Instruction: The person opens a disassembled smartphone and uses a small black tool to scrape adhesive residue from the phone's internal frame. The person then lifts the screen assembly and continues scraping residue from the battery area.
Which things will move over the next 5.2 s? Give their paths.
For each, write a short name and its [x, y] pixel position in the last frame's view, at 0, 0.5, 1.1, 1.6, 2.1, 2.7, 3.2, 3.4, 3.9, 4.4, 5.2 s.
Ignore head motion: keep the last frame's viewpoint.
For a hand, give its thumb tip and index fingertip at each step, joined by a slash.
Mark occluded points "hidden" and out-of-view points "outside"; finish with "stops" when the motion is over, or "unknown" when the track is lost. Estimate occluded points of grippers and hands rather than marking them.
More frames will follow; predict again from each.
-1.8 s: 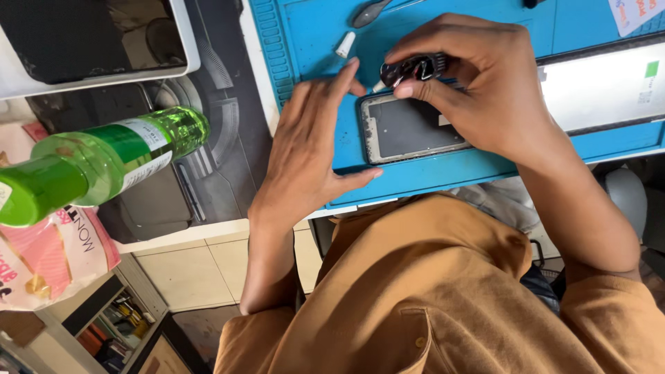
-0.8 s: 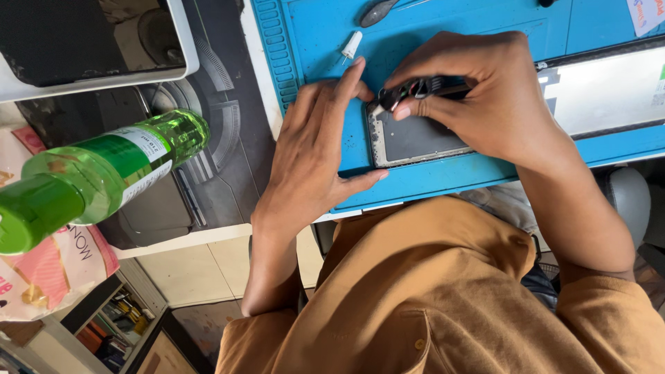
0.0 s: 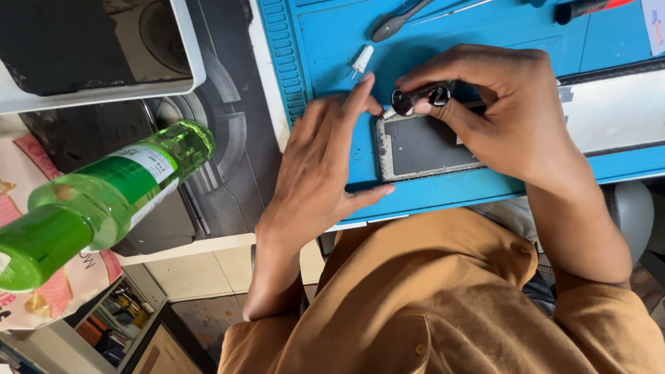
black glue tube with white nozzle: [421, 97] [419, 109] [415, 115] [415, 116] [414, 120] [413, 119] [412, 112] [411, 114] [453, 128] [425, 157] [404, 161]
right hand: [417, 102]/[411, 81] [425, 111]/[405, 91] [434, 114]/[405, 97] [433, 116]/[406, 97] [431, 119]/[405, 102] [432, 120]/[403, 100] [427, 116]/[405, 92] [423, 117]/[406, 93] [444, 139]/[452, 111] [413, 159]/[437, 142] [402, 164]/[415, 147]

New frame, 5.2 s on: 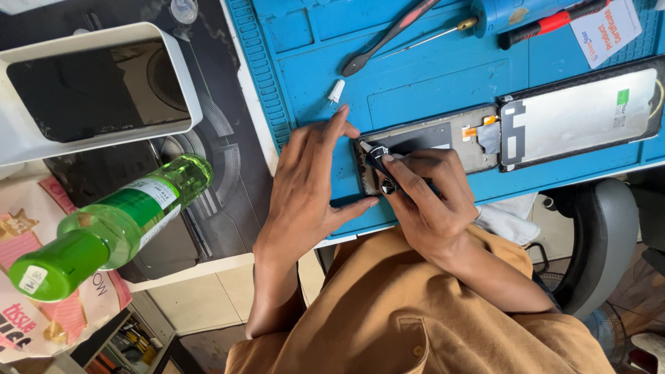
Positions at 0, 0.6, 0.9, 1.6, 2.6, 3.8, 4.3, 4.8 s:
black glue tube with white nozzle: [382, 168] [385, 167] [385, 167] [388, 168] [390, 167] [399, 166] [410, 165] [402, 166]
right hand: [383, 172]/[390, 155] [385, 171]/[393, 154] [385, 172]/[394, 153] [389, 175]/[398, 153] [392, 177]/[400, 155] [396, 172]/[410, 153] [402, 168]/[419, 151] [398, 170]/[413, 153]

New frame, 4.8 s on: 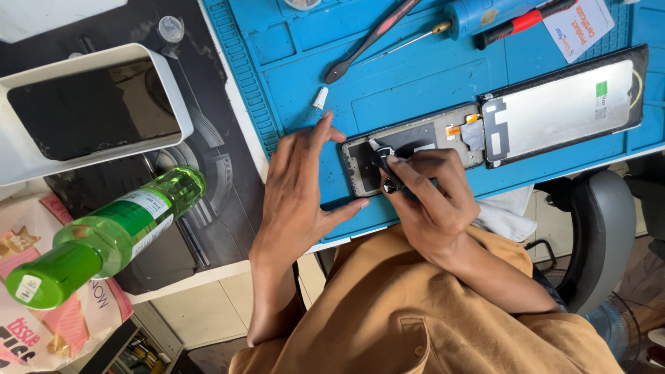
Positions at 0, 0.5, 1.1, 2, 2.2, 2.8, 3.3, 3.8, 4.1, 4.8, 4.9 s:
black glue tube with white nozzle: [387, 169] [395, 165] [400, 165] [400, 165] [408, 162] [406, 163] [402, 164] [411, 162] [408, 162] [412, 162] [419, 160]
right hand: [384, 173]/[396, 157] [388, 170]/[402, 153] [394, 167]/[408, 153] [397, 170]/[410, 154] [401, 166]/[415, 151] [403, 168]/[415, 152] [396, 169]/[410, 154] [404, 166]/[420, 151] [404, 166]/[418, 152] [409, 167]/[425, 153] [413, 164]/[430, 151]

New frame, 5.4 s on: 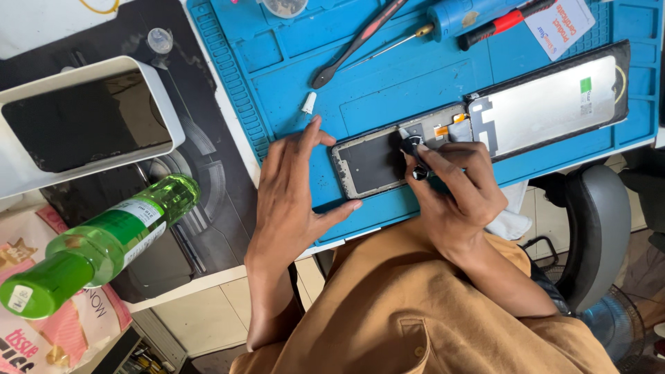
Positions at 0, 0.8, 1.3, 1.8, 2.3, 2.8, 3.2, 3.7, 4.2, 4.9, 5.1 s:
black glue tube with white nozzle: [416, 156] [415, 155] [425, 152] [424, 151] [433, 147] [435, 146] [442, 146] [430, 151] [447, 144] [454, 143] [453, 143]
right hand: [408, 160]/[423, 146] [408, 161]/[425, 145] [416, 158]/[435, 142] [418, 160]/[437, 143] [422, 158]/[442, 139] [424, 158]/[447, 139] [429, 157]/[450, 137] [422, 159]/[442, 141] [434, 153]/[456, 136] [437, 156]/[463, 136] [439, 154]/[464, 134]

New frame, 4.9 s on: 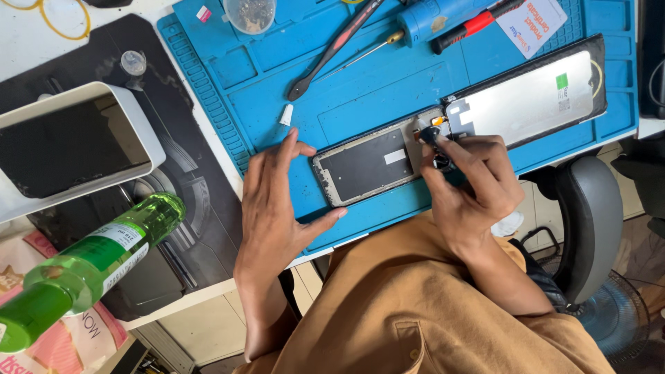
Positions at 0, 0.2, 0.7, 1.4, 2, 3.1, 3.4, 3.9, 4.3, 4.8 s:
black glue tube with white nozzle: [434, 145] [433, 145] [434, 144] [445, 143] [448, 142] [494, 142] [592, 140] outside outside outside
phone screen assembly with silver back: [523, 101] [523, 101] [523, 101] [523, 101] [523, 101] [523, 101] [523, 101] [579, 119] outside [615, 122]
left hand: [344, 212]/[289, 126] [344, 212]/[290, 126] [343, 211]/[290, 127] [343, 214]/[290, 130] [345, 215]/[290, 130] [343, 214]/[289, 130] [359, 226]/[291, 130] [562, 158]/[621, 57] [603, 48]/outside [524, 157]/[600, 48]
right hand: [418, 159]/[442, 139] [421, 157]/[443, 137] [420, 157]/[445, 135] [426, 157]/[453, 135] [434, 152]/[459, 131] [483, 145]/[504, 134] [598, 148]/[597, 139] outside outside outside

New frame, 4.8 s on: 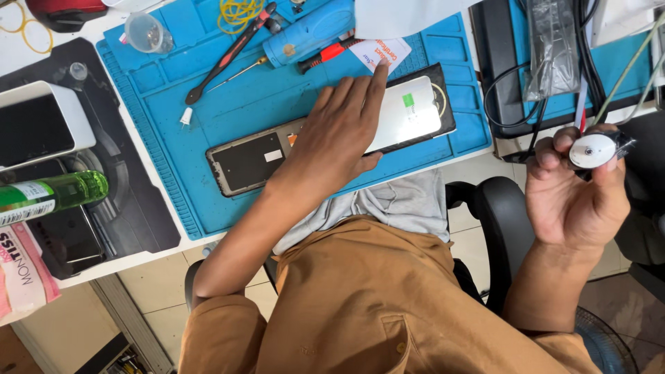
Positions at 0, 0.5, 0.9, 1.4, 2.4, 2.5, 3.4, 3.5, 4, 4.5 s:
black glue tube with white nozzle: [597, 151] [579, 146] [570, 137] [473, 99] [331, 99] stops
phone screen assembly with silver back: [393, 117] [385, 116] [386, 117] [341, 132] [222, 178] stops
left hand: [377, 158]/[380, 62] [377, 156]/[372, 61] [378, 157]/[379, 82] [348, 171]/[327, 119] [280, 200]/[225, 158] [278, 199]/[225, 160] [279, 197]/[231, 153] stops
right hand: [606, 168]/[594, 153] [583, 162]/[571, 150] [572, 152]/[558, 144] [470, 109]/[462, 105] [321, 111]/[321, 101] stops

